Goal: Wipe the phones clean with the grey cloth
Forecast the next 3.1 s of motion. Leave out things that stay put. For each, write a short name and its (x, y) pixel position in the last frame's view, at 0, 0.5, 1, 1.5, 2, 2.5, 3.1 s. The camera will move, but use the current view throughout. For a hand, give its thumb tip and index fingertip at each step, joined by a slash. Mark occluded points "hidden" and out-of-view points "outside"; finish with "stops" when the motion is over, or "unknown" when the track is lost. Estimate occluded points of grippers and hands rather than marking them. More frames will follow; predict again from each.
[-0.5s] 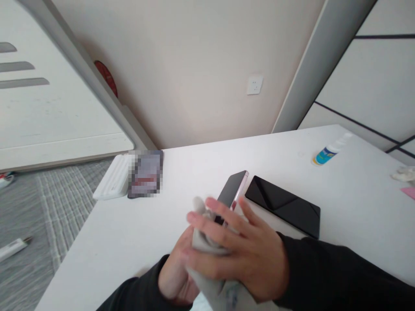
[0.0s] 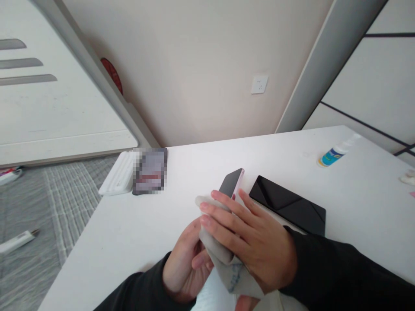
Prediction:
black-screened phone with pale pink edges: (224, 203) (234, 215) (234, 218) (238, 218) (239, 221) (236, 226) (231, 220)
grey cleaning cloth: (224, 252) (223, 239) (235, 209) (246, 190) (237, 204) (231, 210) (220, 220)
left hand: (215, 212)/(224, 222) (222, 215)/(230, 226) (225, 220)/(231, 228) (228, 225)/(234, 229) (232, 224)/(236, 230) (229, 226)/(234, 233) (221, 223)/(224, 229)
right hand: outside/(201, 221) (228, 270)/(208, 219) (242, 215)/(223, 193) (241, 220)/(233, 179) (238, 239)/(225, 192) (240, 228)/(221, 191) (229, 245)/(211, 202)

